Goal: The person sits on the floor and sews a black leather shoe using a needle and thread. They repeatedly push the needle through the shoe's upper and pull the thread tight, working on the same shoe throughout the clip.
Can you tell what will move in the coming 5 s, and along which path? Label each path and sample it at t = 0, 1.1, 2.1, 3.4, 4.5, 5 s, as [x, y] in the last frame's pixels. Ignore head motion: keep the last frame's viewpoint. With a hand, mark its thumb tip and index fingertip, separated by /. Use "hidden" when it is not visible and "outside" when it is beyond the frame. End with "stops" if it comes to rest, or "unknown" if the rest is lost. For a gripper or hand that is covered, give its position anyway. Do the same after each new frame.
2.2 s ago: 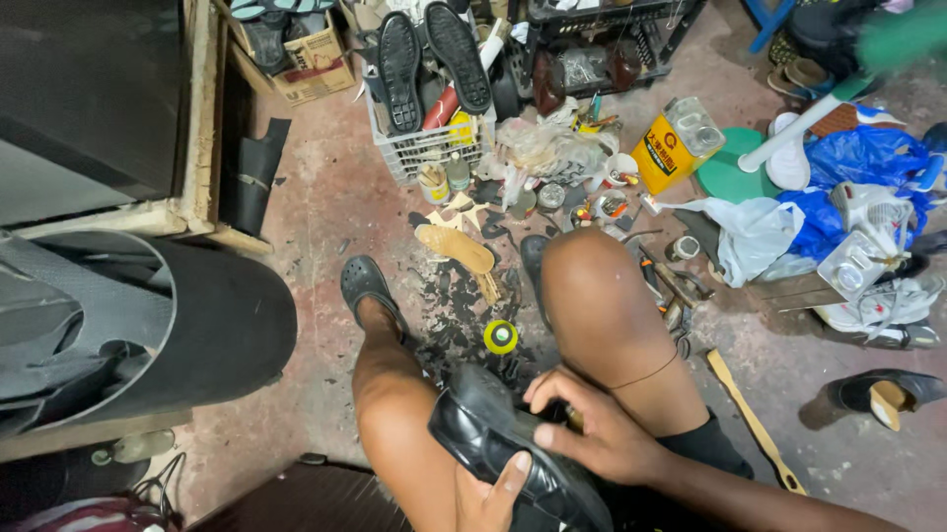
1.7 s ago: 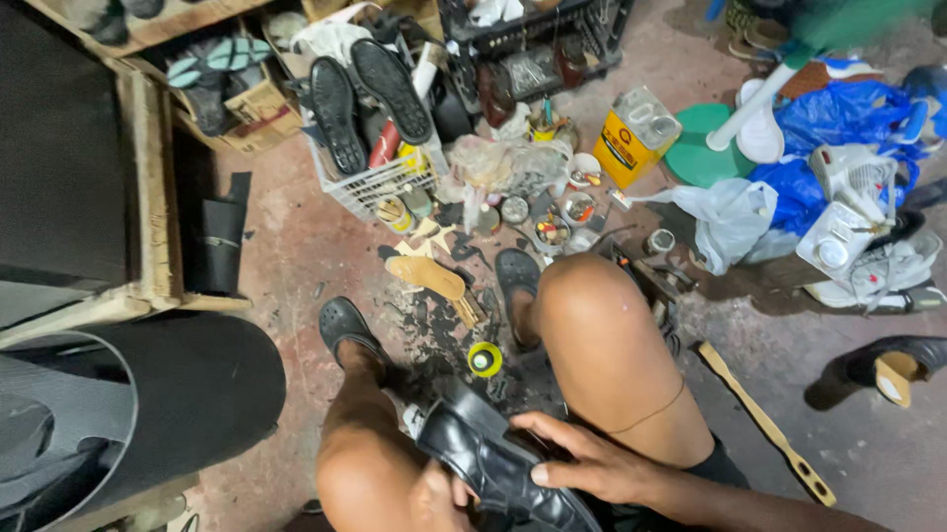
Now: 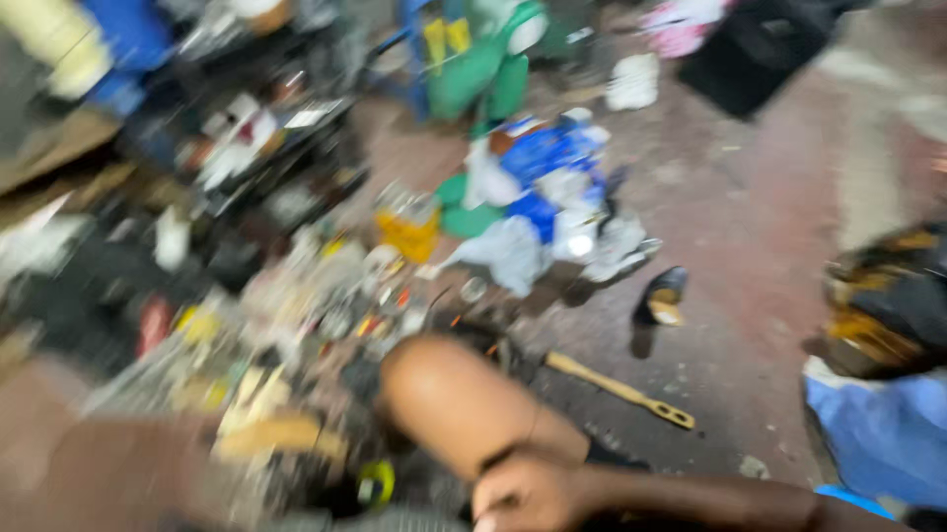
black leather shoe: [392, 523] outside outside outside outside outside
black thread: [489, 451] [489, 451] [489, 451] [473, 456] [488, 484] [491, 487]
left hand: [314, 496]/[242, 501] outside outside outside outside outside
right hand: outside/[488, 523] outside outside [521, 525]/outside outside outside

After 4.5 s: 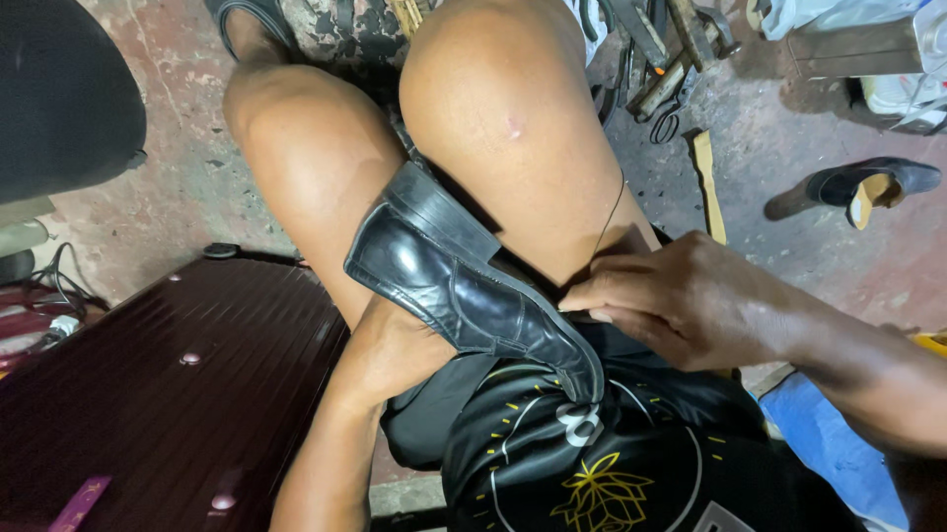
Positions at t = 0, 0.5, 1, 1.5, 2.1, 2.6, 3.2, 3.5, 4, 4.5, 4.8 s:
black leather shoe: [471, 288] [467, 289] [467, 291] [475, 290] [482, 288] [477, 279] [451, 262] [447, 261] [446, 254] [445, 259] [443, 263]
sewing awl with metal needle: [567, 312] [568, 298] [566, 304] [576, 297] [589, 288] [622, 283] [604, 277] [617, 292] [639, 319] [565, 288] [564, 306]
black thread: [611, 219] [610, 221] [610, 230] [620, 210] [603, 253] [591, 286] [611, 280] [600, 291] [575, 324] [559, 288] [597, 222]
left hand: [498, 317]/[493, 277] [503, 323]/[492, 291] [500, 328]/[489, 302] [497, 330]/[493, 296] [466, 340]/[480, 326] [426, 343]/[419, 337] [579, 298]/[574, 279] [566, 295]/[562, 279] [505, 319]/[527, 251] [582, 377]/[535, 207] [584, 379]/[536, 205]
right hand: [606, 314]/[569, 302] [613, 327]/[560, 306] [607, 341]/[565, 309] [600, 314]/[614, 291] [605, 285]/[653, 264] [637, 293]/[689, 269] [635, 280]/[678, 260] [610, 354]/[613, 331] [598, 346]/[593, 326] [592, 258]/[584, 251] [892, 76]/[875, 66]

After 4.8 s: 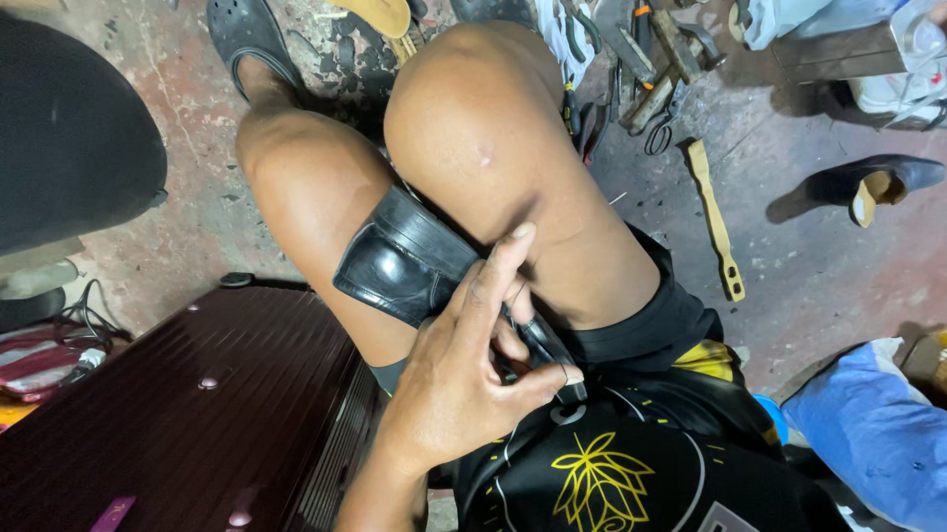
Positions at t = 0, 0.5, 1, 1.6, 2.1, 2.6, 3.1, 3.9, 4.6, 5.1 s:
black leather shoe: [436, 281] [439, 278] [459, 301] [454, 299] [456, 299] [451, 303] [446, 307] [456, 321] [455, 307] [440, 328]
sewing awl with metal needle: [556, 317] [555, 349] [597, 322] [584, 326] [573, 321] [588, 321] [550, 330] [585, 281] [577, 247] [538, 319]
black thread: [570, 236] [599, 224] [589, 224] [594, 233] [593, 228] [590, 237] [596, 217] [593, 198] [605, 178] [582, 267]
left hand: [575, 386]/[518, 223] [572, 369]/[528, 221] [409, 328]/[418, 320] [371, 340]/[337, 377] [351, 331]/[352, 329] [453, 342]/[454, 318] [429, 350]/[394, 362] [462, 362]/[465, 344] [447, 408]/[463, 327] [441, 381]/[427, 329]
right hand: [866, 81]/[849, 72] [590, 333]/[565, 289] [588, 349]/[557, 287] [536, 369]/[532, 317] [541, 373]/[531, 308] [562, 374]/[542, 238] [556, 371]/[532, 297] [567, 297]/[584, 313] [564, 271]/[577, 297] [623, 274]/[599, 246]

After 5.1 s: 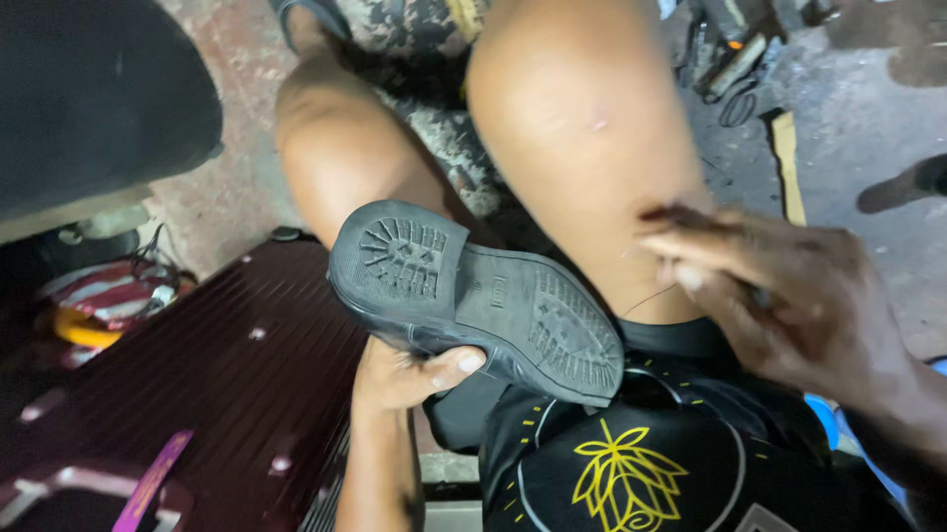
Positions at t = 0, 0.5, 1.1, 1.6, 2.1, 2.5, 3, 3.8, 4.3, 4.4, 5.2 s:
black leather shoe: [476, 303] [465, 319] [473, 301] [479, 280] [480, 274] [499, 266] [542, 243] [509, 257] [501, 269] stops
sewing awl with metal needle: [579, 310] [534, 377] [555, 349] [572, 317] hidden hidden hidden hidden hidden hidden hidden
black thread: [651, 299] [651, 299] [651, 299] [651, 299] [651, 299] [397, 321] [408, 334] [571, 263] [654, 227] [653, 228] [644, 229]
left hand: [473, 357]/[463, 304] [470, 381]/[467, 317] [501, 358]/[493, 319] [548, 360]/[524, 333] [553, 352]/[525, 312] [342, 299]/[361, 305] [427, 316]/[442, 273] [466, 291]/[473, 296] [499, 303]/[501, 294] [500, 298]/[502, 292] [509, 301]/[510, 290]
right hand: [680, 270]/[656, 236] [597, 394]/[540, 366] [627, 380]/[566, 339] [659, 344]/[582, 309] [606, 315]/[600, 316] [613, 292]/[602, 286] [663, 266]/[636, 260] [633, 293]/[593, 274] [629, 308]/[598, 286] [628, 308]/[594, 289] [628, 304]/[591, 282]

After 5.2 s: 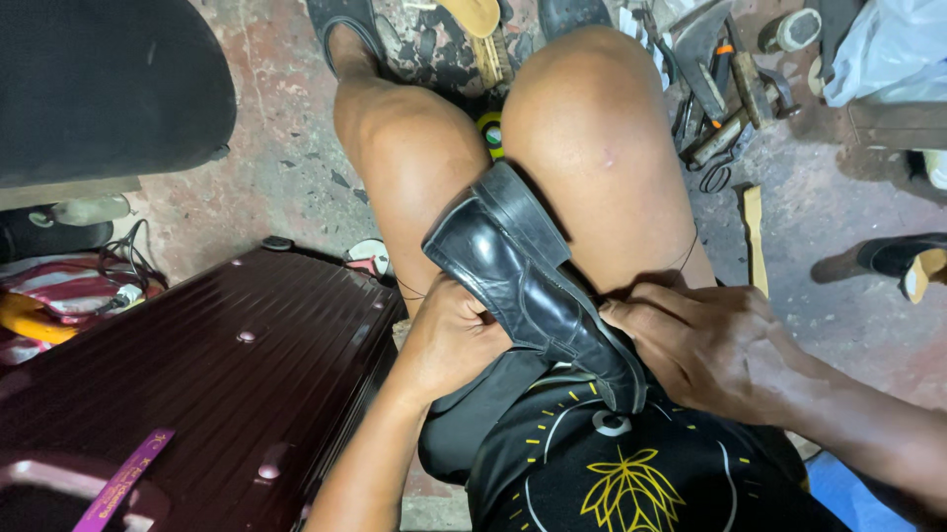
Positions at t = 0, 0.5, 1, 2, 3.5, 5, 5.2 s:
black leather shoe: [530, 284] [528, 283] [524, 281] [527, 281] [519, 270] [511, 256] [533, 273]
sewing awl with metal needle: hidden hidden hidden [630, 297] hidden [604, 317] [673, 285]
black thread: [690, 248] [687, 244] [684, 250] [419, 304] [609, 332] [649, 220] [641, 251]
left hand: [531, 317]/[534, 307] [500, 328]/[495, 320] [493, 324]/[484, 325] [540, 335]/[528, 315] [572, 331]/[592, 250] [606, 344]/[623, 255] [448, 296]/[461, 287]
right hand: [641, 330]/[611, 305] [641, 332]/[611, 306] [644, 336]/[615, 318] [617, 321]/[692, 297] [681, 365]/[685, 361] [628, 305]/[606, 270] [686, 283]/[652, 250]

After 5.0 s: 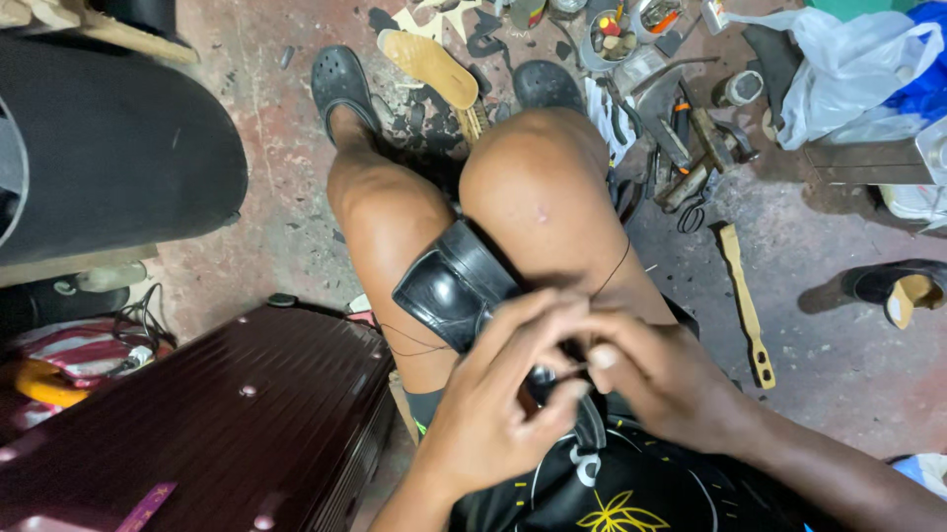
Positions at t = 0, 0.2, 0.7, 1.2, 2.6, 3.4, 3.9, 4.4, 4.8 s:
black leather shoe: [481, 313] [500, 329] [493, 323] [490, 322] [495, 331] [492, 327] [496, 324] [492, 325] [493, 309]
sewing awl with metal needle: [580, 366] [637, 334] [598, 363] [596, 361] [593, 356] [610, 317] [609, 297] [614, 290] [607, 297]
black thread: [611, 273] [605, 301] [628, 284] [622, 281] [633, 294] [632, 263] [623, 263] stops
left hand: [568, 394]/[572, 311] [422, 354]/[433, 346] [425, 362]/[382, 387] [431, 360]/[434, 344] [458, 372]/[455, 363] [474, 382]/[448, 383] [470, 364]/[437, 382] [473, 369]/[424, 386] [532, 357]/[504, 334]
right hand: [600, 354]/[579, 321] [648, 331]/[616, 301] [556, 404]/[551, 343] [558, 405]/[548, 340] [598, 376]/[605, 355] [570, 319]/[601, 339] [581, 313]/[595, 333] [581, 299]/[618, 326] [583, 311]/[598, 333]

